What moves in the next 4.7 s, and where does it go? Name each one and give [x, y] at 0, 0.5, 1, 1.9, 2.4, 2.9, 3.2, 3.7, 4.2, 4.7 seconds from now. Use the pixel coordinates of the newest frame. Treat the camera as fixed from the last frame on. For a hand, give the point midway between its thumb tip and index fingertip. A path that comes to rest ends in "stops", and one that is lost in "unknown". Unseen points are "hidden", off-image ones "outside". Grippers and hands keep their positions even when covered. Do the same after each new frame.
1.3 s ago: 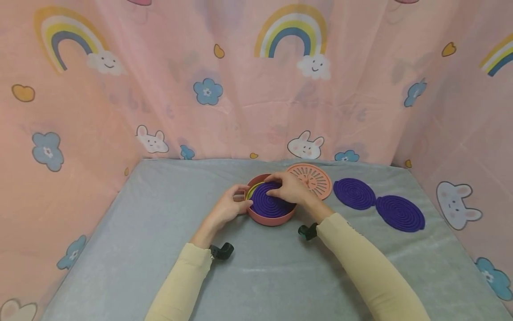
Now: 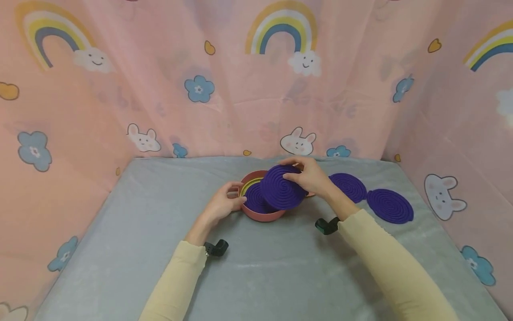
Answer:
purple spiral disc: [283, 187] [310, 194] [333, 205] [353, 222] stops
right hand: [289, 169] [316, 175] [339, 187] [357, 204] [359, 202] [342, 188] [324, 185] [297, 187] [292, 191] [293, 192]

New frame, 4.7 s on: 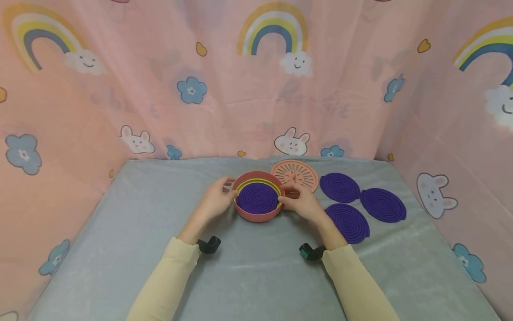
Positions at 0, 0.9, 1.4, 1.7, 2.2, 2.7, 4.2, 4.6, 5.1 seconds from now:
purple spiral disc: [257, 198] [257, 198] [259, 198] [259, 198] [259, 196] [259, 195] [206, 183] [184, 186] [167, 193]
left hand: [245, 185] [272, 180] [273, 185] [273, 185] [272, 182] [271, 182] [214, 165] [190, 170] [171, 177]

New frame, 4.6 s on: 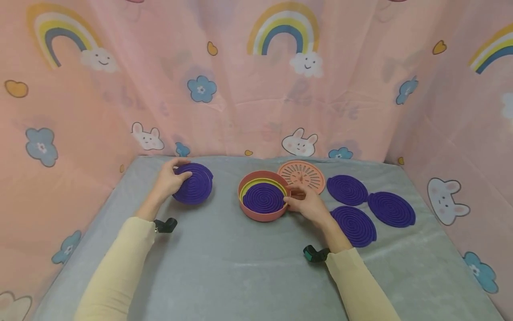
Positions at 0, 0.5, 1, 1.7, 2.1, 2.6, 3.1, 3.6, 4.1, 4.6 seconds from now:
purple spiral disc: [192, 184] [175, 190] stops
left hand: [198, 167] [180, 174] [178, 179] [187, 171] [212, 169] [240, 174] [259, 175] [275, 177] [279, 180] [278, 181]

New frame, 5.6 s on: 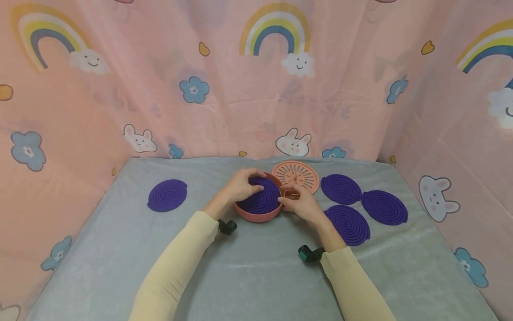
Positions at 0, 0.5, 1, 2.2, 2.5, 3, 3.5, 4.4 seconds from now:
purple spiral disc: [259, 195] [258, 193] [247, 182] [205, 187] [208, 191] stops
left hand: [272, 182] [270, 177] [256, 165] [211, 171] [213, 175] [216, 179] [219, 174] [253, 174]

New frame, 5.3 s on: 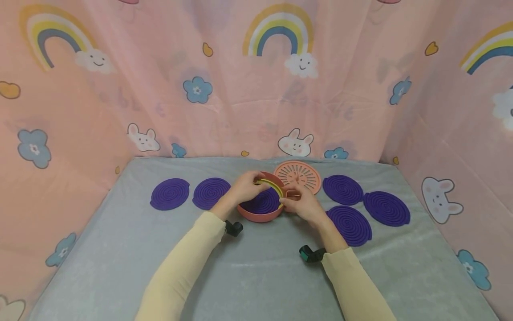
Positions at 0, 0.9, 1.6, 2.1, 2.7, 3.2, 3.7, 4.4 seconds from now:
purple spiral disc: [260, 200] [261, 197] [260, 195] [255, 186] [223, 187] [195, 197] [181, 213] [178, 225]
left hand: [275, 181] [275, 183] [273, 183] [263, 170] [232, 170] [202, 180] [188, 196] [188, 208]

